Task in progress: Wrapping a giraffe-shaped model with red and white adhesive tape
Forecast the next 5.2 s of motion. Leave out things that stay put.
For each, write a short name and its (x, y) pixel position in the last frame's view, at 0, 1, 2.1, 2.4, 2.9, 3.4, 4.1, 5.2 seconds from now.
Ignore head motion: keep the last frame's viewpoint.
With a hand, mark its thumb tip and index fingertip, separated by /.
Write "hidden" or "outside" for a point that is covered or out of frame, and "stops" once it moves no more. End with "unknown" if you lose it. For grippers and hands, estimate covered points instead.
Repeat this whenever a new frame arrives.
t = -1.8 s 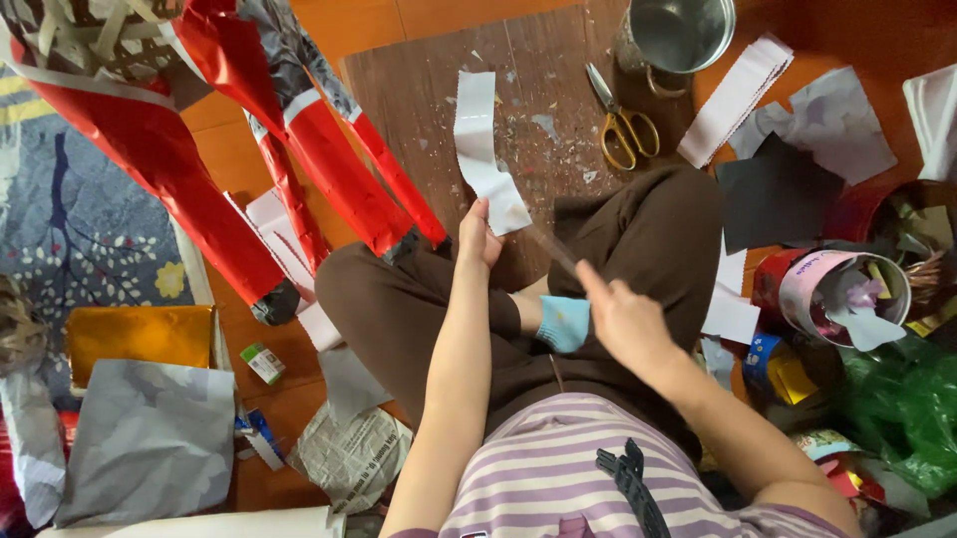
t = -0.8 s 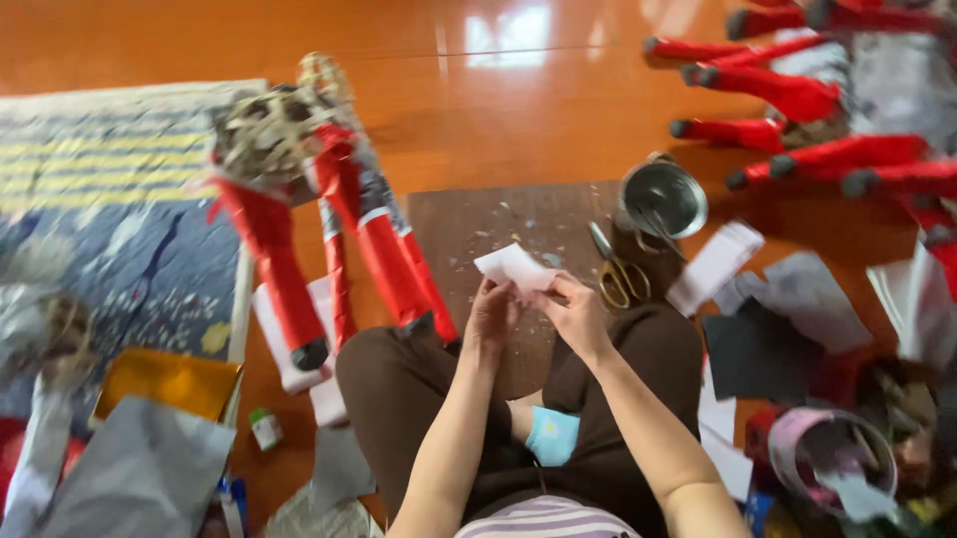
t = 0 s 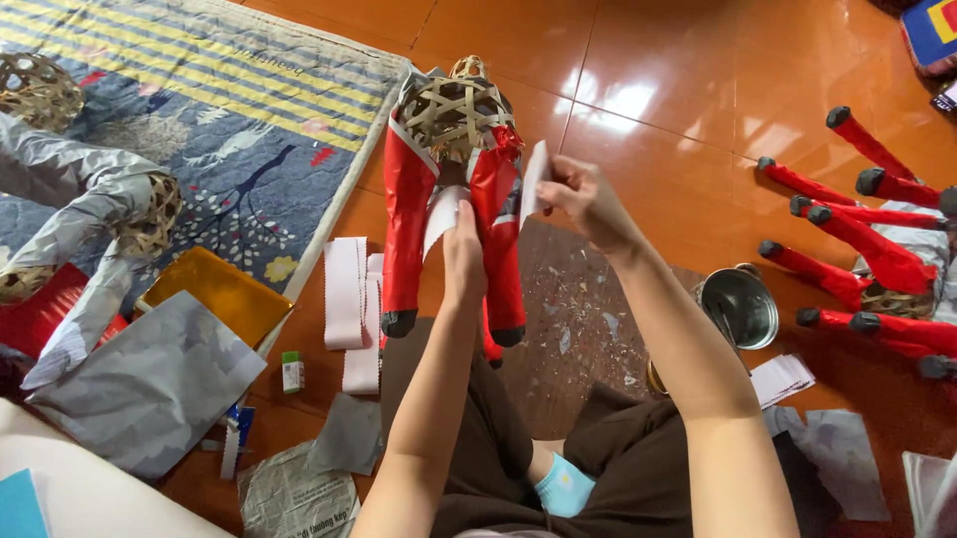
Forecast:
short white and red paper strip: (526, 182) (508, 202) (545, 195) (540, 180) (538, 182) (534, 178) (546, 181) hidden
bamboo animal model with red legs: (453, 134) (518, 141) (513, 141) (500, 136) (504, 131) (499, 136) (509, 143) (900, 161)
left hand: (468, 199)/(491, 213) (503, 208)/(524, 222) (567, 232)/(556, 194) (554, 239)/(564, 182) (561, 231)/(559, 202) (558, 262)/(517, 202) (533, 328)/(496, 270) (676, 439)/(689, 336)
right hand: (535, 193)/(532, 189) (514, 201)/(509, 211) (558, 227)/(561, 199) (576, 188)/(569, 190) (530, 171)/(525, 170) (569, 200)/(558, 197) (536, 170)/(581, 151) (695, 414)/(731, 379)

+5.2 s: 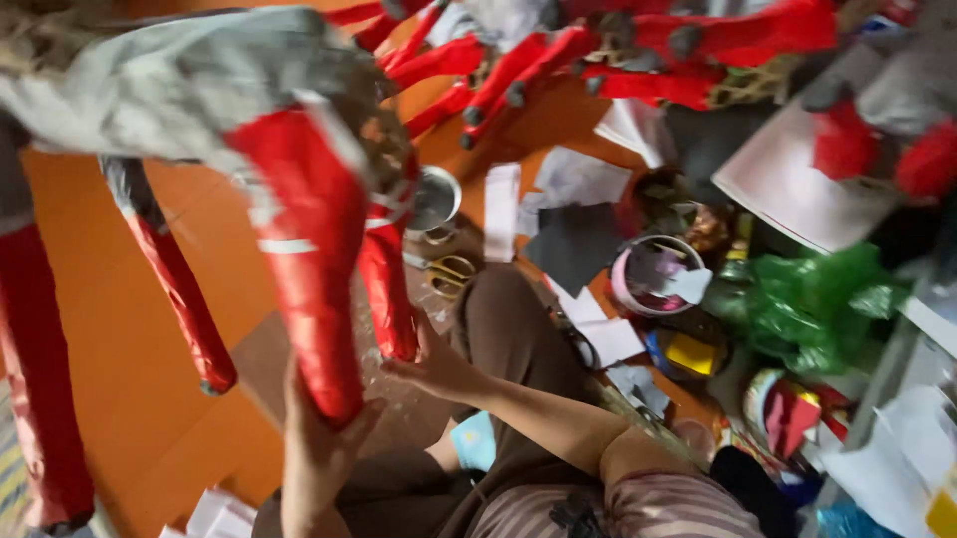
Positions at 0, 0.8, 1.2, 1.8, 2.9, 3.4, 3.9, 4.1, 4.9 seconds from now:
bamboo animal model with red legs: (224, 105) outside (640, 7) outside (517, 3) stops
bamboo animal model with grey paper: outside outside outside outside outside outside outside outside (83, 494)
left hand: (378, 406)/(299, 346) (354, 448)/(324, 421) (332, 452)/(324, 440) (334, 451)/(327, 441) outside outside outside outside (168, 437)/(170, 445)
right hand: (380, 366)/(394, 298) (657, 13)/outside outside outside (437, 298)/(432, 289) unknown

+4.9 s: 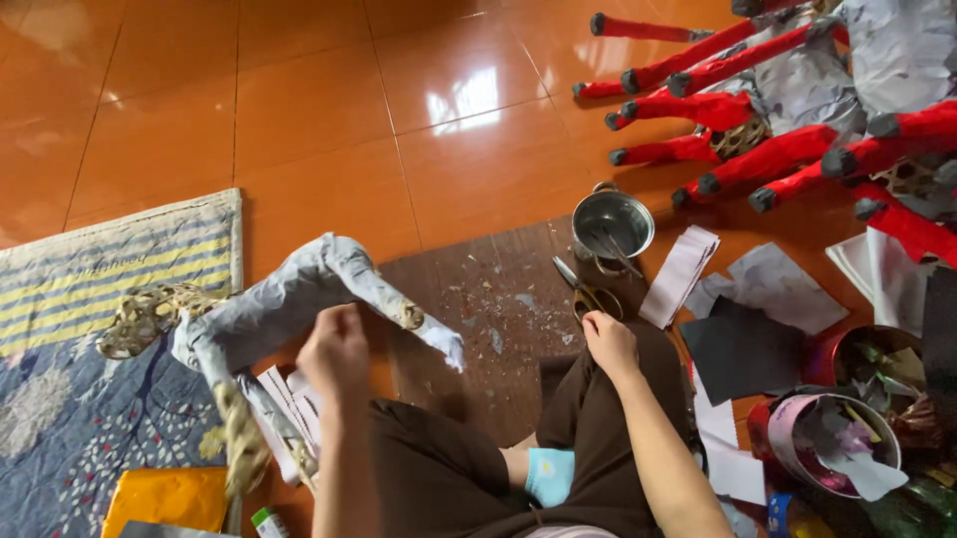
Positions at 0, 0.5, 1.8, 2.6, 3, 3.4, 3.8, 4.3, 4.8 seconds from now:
bamboo animal model with grey paper: (269, 311) (274, 319) (385, 227) (446, 250) (448, 238) (446, 238) (443, 235) (437, 230) (432, 235)
left hand: (350, 309)/(347, 316) (187, 414)/(151, 423) (359, 382)/(308, 319) (367, 357)/(353, 347) (363, 344)/(339, 330) (369, 352)/(341, 339) (374, 352)/(358, 345) (366, 354)/(353, 347) (373, 353)/(343, 343)
right hand: (585, 322)/(583, 319) (584, 322)/(583, 323) (491, 380)/(508, 337) (489, 329)/(495, 322) (484, 324)/(491, 311) (477, 315)/(495, 294) (486, 294)/(498, 282) (483, 298)/(494, 284) (471, 327)/(500, 294)

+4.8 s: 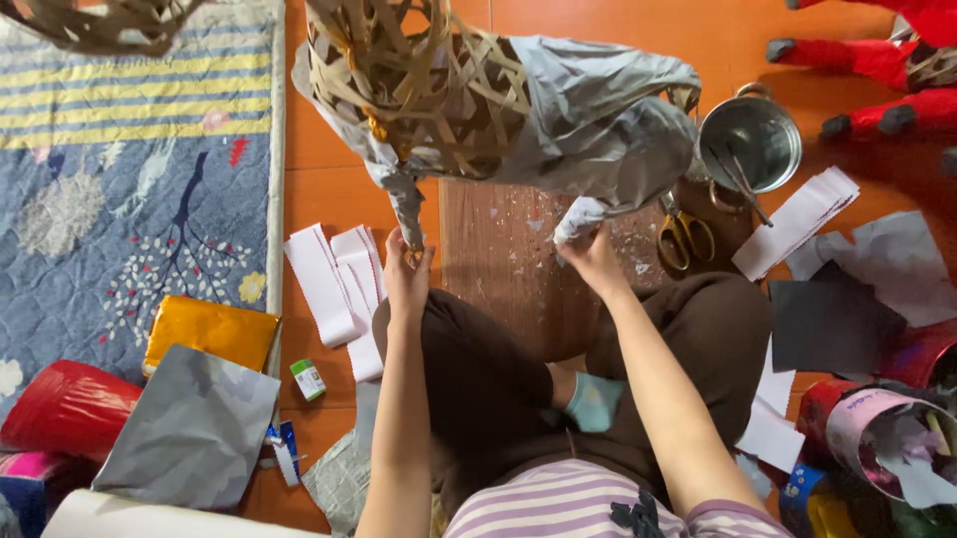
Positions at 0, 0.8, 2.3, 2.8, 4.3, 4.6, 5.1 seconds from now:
bamboo animal model with grey paper: (526, 117) (519, 125) (535, 117) (534, 52) (464, 112) stops
left hand: (434, 246)/(402, 227) (414, 121)/(410, 105) (393, 246)/(404, 242) (256, 323)/(256, 315) (520, 336)/(524, 329) (519, 341)/(520, 334) (517, 343)/(516, 337)
right hand: (550, 242)/(589, 209) (559, 243)/(584, 226) (548, 246)/(568, 234) (527, 211)/(518, 225) (778, 356)/(792, 356) (789, 368)/(782, 370) (777, 355)/(783, 357)

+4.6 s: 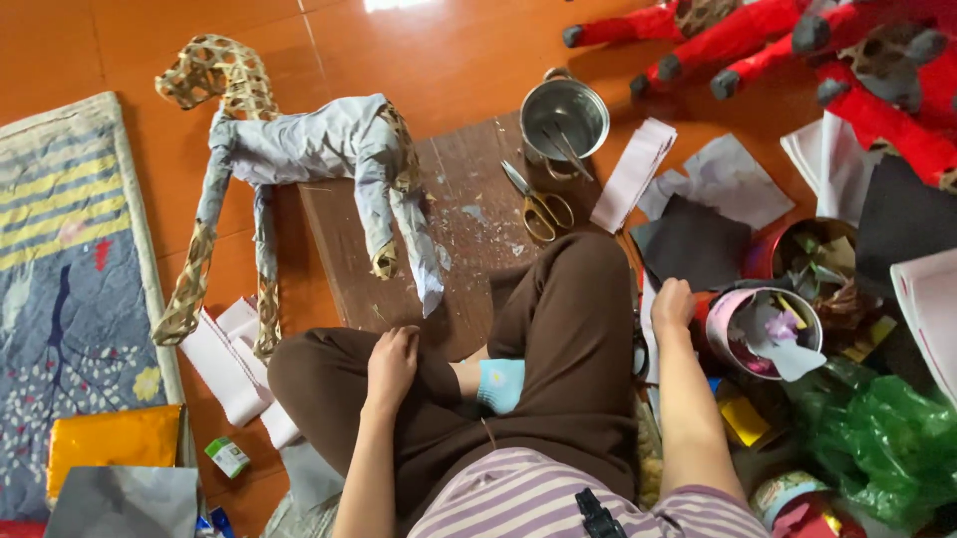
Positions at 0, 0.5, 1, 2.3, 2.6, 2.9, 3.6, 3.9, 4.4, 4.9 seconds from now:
black paper sheet: (692, 247) (696, 242) (685, 239) (452, 269) (460, 283) (460, 283) (460, 283) (460, 283) (458, 282) (431, 264)
long white serrated paper strip: (223, 366) (223, 366) (223, 366) (212, 403) (262, 429) (389, 461) (607, 421) (527, 390) stops
left hand: (416, 337)/(416, 332) (418, 341)/(416, 336) (301, 373)/(296, 366) (257, 418)/(219, 417) (260, 433)/(248, 415) (388, 448)/(388, 421) (475, 382)/(490, 372) (431, 333)/(435, 324) (393, 295)/(399, 293) (435, 306)/(452, 313)
right hand: (670, 289)/(668, 292) (663, 282)/(670, 282) (668, 264)/(674, 269) (415, 305)/(414, 295) (390, 373)/(373, 364) (390, 409)/(366, 384) (762, 414)/(782, 405) (627, 305)/(633, 293) (473, 275)/(485, 234) (449, 275)/(461, 261)

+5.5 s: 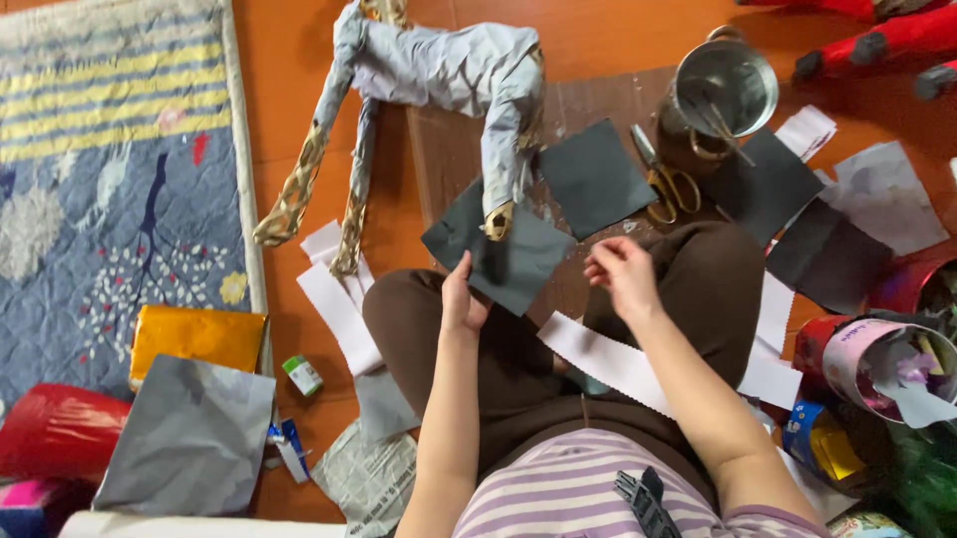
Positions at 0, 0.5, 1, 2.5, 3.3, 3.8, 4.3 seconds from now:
bamboo animal model with grey paper: (441, 70) (441, 70) (441, 70) (449, 80) (432, 47) (441, 90) (441, 96)
black paper sheet: (501, 254) (468, 219) (479, 209) (503, 236) (503, 217) (512, 256) (509, 266)
left hand: (471, 245)/(482, 244) (450, 247)/(465, 216) (484, 231)/(480, 226) (518, 203)/(472, 171) (515, 183)/(482, 143) (529, 222)/(495, 189) (531, 229)/(511, 204)
right hand: (589, 253)/(591, 245) (504, 221)/(510, 221) (500, 203)/(510, 204) (514, 206)/(509, 206) (498, 219)/(510, 223) (518, 257)/(524, 234) (520, 244)/(519, 240)

